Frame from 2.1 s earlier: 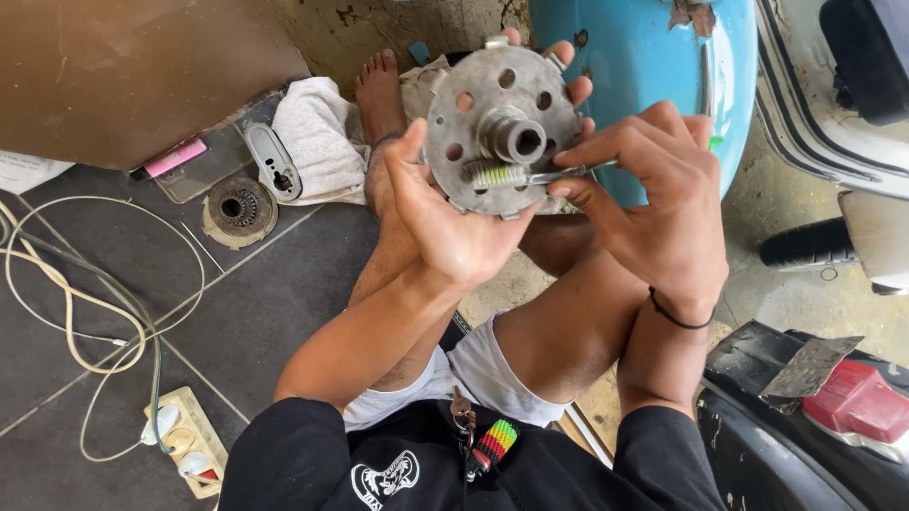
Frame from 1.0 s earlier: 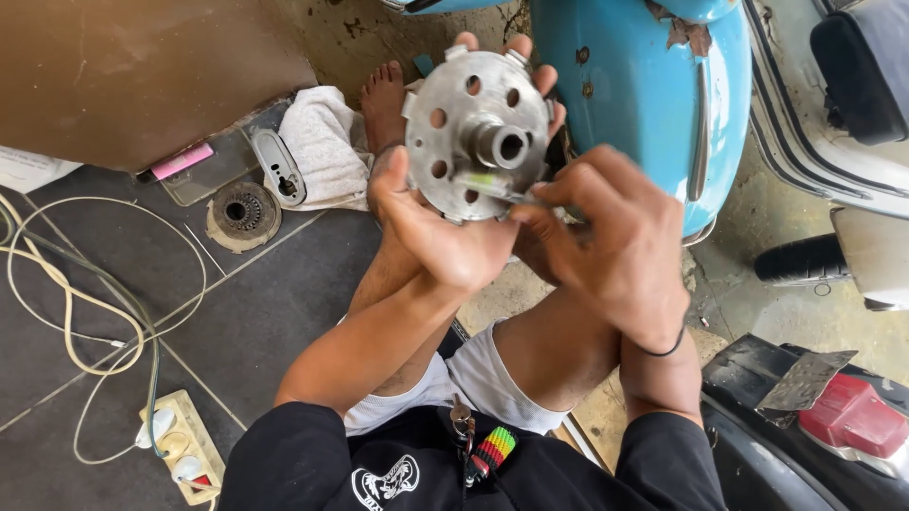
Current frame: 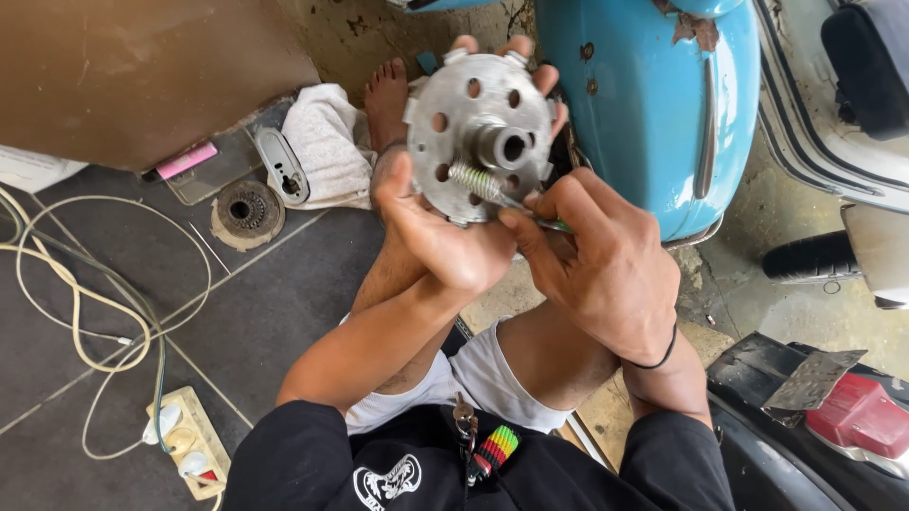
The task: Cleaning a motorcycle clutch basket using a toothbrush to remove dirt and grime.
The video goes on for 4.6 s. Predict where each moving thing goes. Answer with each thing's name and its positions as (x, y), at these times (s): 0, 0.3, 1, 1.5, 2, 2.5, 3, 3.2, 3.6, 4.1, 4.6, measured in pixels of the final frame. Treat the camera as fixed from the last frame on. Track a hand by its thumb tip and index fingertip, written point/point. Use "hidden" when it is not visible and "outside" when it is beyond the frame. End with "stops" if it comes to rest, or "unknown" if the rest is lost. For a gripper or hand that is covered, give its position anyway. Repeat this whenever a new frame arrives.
round perforated metal clutch basket: (480, 138) (471, 134) (477, 135) (507, 146) (493, 140) (523, 144) (509, 141) (520, 146) (500, 138) (518, 143) (501, 135)
green-handled toothbrush: (547, 221) (548, 221) (554, 218) (563, 213) (566, 211) (569, 207) (578, 207) (573, 206) (577, 205) (567, 203) (581, 197)
left hand: (403, 155)/(470, 44) (398, 154)/(459, 39) (407, 143)/(472, 41) (432, 148)/(516, 55) (415, 143)/(496, 47) (454, 137)/(539, 61) (434, 131)/(525, 50) (449, 135)/(535, 66) (423, 129)/(517, 43) (446, 126)/(535, 60) (427, 120)/(516, 44)
right hand: (514, 217)/(547, 219) (512, 220)/(548, 221) (516, 218)/(554, 219) (528, 214)/(564, 218) (527, 212)/(562, 216) (534, 209)/(566, 208) (537, 215)/(577, 210) (532, 211)/(568, 210) (540, 211)/(566, 201) (533, 201)/(562, 200) (537, 197)/(567, 190)

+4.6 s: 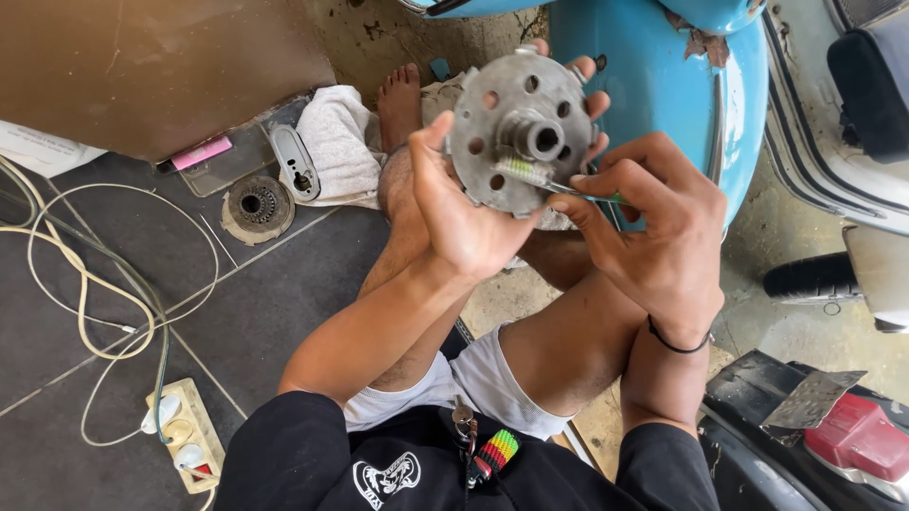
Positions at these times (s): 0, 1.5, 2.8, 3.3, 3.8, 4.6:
green-handled toothbrush: (596, 197) (590, 201) (585, 202) (590, 199) (601, 194) (627, 181)
left hand: (450, 114)/(539, 45) (451, 120)/(543, 48) (464, 125)/(553, 61) (448, 118)/(538, 53) (454, 116)/(547, 55) (446, 111)/(537, 47)
right hand: (553, 196)/(583, 190) (545, 202)/(576, 191) (542, 205)/(573, 194) (545, 202)/(576, 191) (563, 196)/(586, 187) (574, 185)/(607, 173)

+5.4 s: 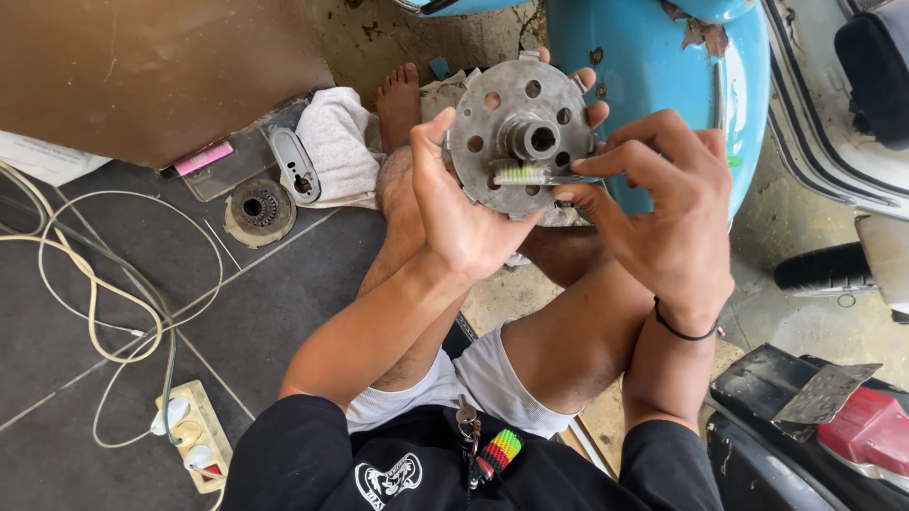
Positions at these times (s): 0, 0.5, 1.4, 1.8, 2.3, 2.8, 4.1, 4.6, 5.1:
round perforated metal clutch basket: (520, 136) (518, 135) (520, 146) (680, 244) (760, 406) (768, 326) (363, 76) outside outside
green-handled toothbrush: (604, 177) (629, 173) (605, 192) (719, 334) outside (805, 415) (486, 40) (544, 8) outside
left hand: (451, 110)/(540, 53) (451, 107)/(541, 51) (458, 114)/(550, 66) (654, 196)/(740, 193) (774, 370)/(828, 386) (759, 281)/(820, 283) (254, 83)/(329, 34) unknown
right hand: (555, 192)/(581, 175) (570, 186)/(599, 169) (555, 206)/(576, 188) (687, 319)/(721, 316) (765, 482)/(795, 505) (771, 391)/(795, 396) (432, 83)/(397, 37) outside/(499, 2) outside

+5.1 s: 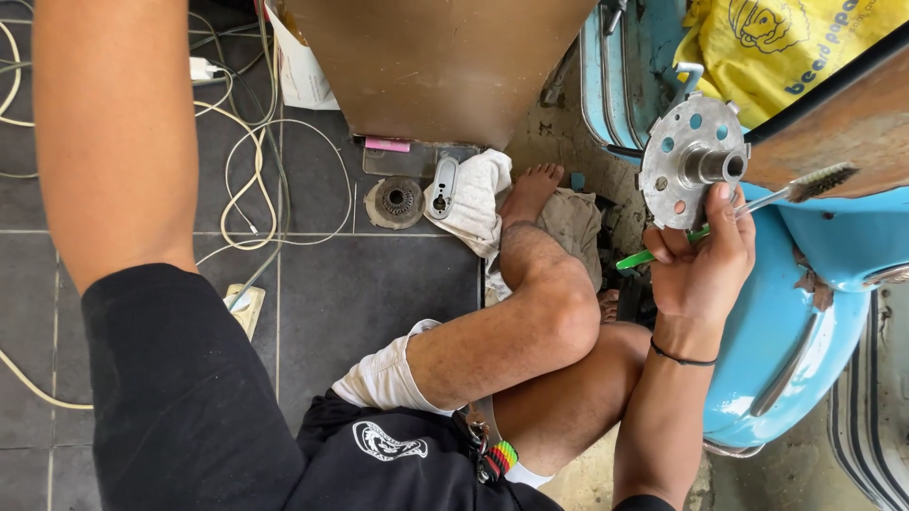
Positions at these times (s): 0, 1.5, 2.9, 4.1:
round perforated metal clutch basket: (695, 163) (686, 158) (745, 238) (757, 265)
green-handled toothbrush: (743, 209) (739, 205) (893, 305) (877, 345)
right hand: (729, 191)/(718, 185) (722, 186)/(709, 171) (903, 271)/(880, 316) (852, 303)/(875, 358)

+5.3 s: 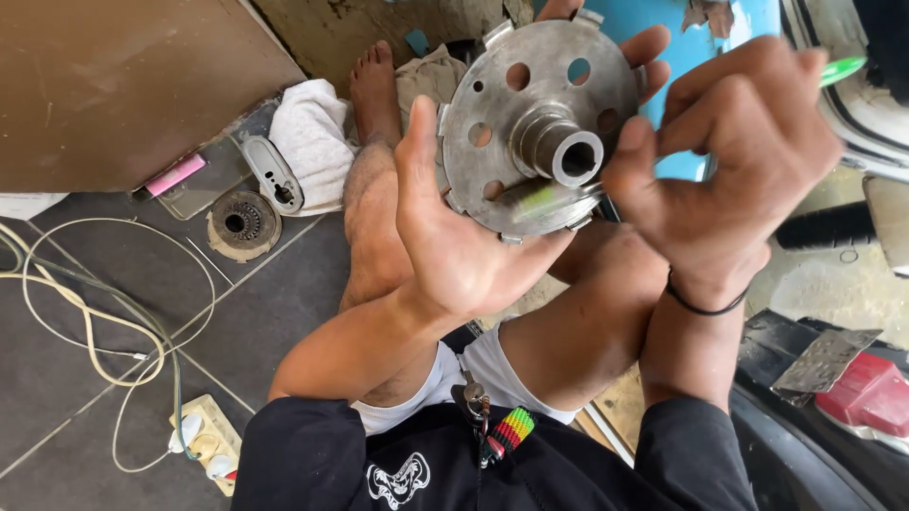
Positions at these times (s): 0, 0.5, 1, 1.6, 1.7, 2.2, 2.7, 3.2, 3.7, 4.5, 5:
green-handled toothbrush: (660, 152) (733, 126) (665, 155) (724, 137) (683, 159) (711, 133) (716, 135) (651, 156) (720, 138) (738, 134) (659, 166)
left hand: (423, 102)/(560, 38) (435, 94)/(563, 37) (440, 92)/(572, 24) (441, 95)/(577, 11) (448, 98)/(574, 36) (442, 88)/(573, 14) (431, 95)/(562, 13) (432, 92)/(562, 23) (438, 92)/(580, 12) (441, 91)/(575, 14) (442, 101)/(576, 41)
right hand: (647, 111)/(692, 156) (697, 81)/(738, 141) (643, 107)/(682, 160) (706, 102)/(736, 144) (665, 110)/(701, 162) (686, 85)/(721, 140) (686, 96)/(718, 147) (634, 112)/(670, 163) (694, 90)/(724, 147) (713, 81)/(740, 142) (646, 121)/(685, 174)

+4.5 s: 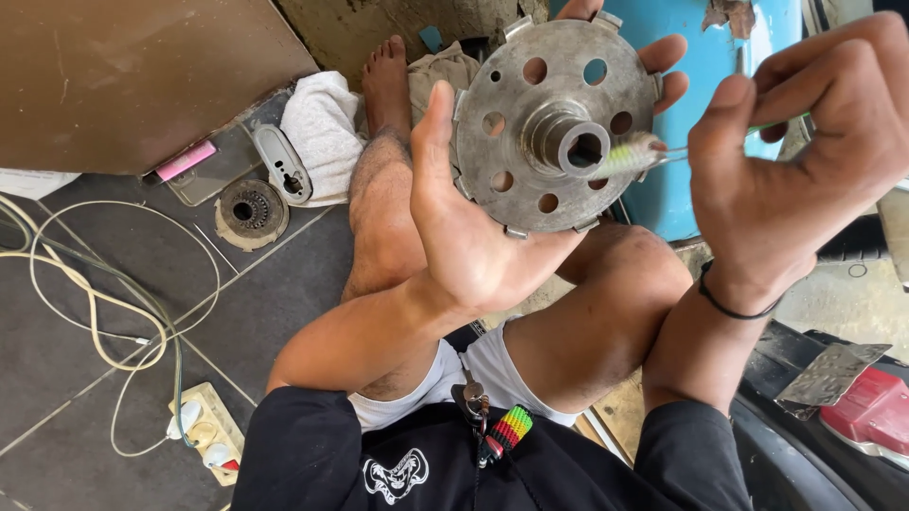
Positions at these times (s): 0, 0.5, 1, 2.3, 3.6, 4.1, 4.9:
green-handled toothbrush: (753, 129) (670, 162) (725, 150) (719, 153) (713, 154) (745, 133) (714, 148)
left hand: (446, 80)/(586, 4) (447, 91)/(586, 31) (454, 87)/(593, 22) (442, 89)/(580, 17) (442, 94)/(576, 22) (450, 87)/(582, 19) (446, 90)/(577, 38)
right hand: (728, 74)/(755, 138) (657, 116)/(697, 170) (702, 92)/(733, 154) (700, 94)/(730, 155) (691, 92)/(730, 159) (708, 80)/(741, 141) (685, 93)/(717, 154)

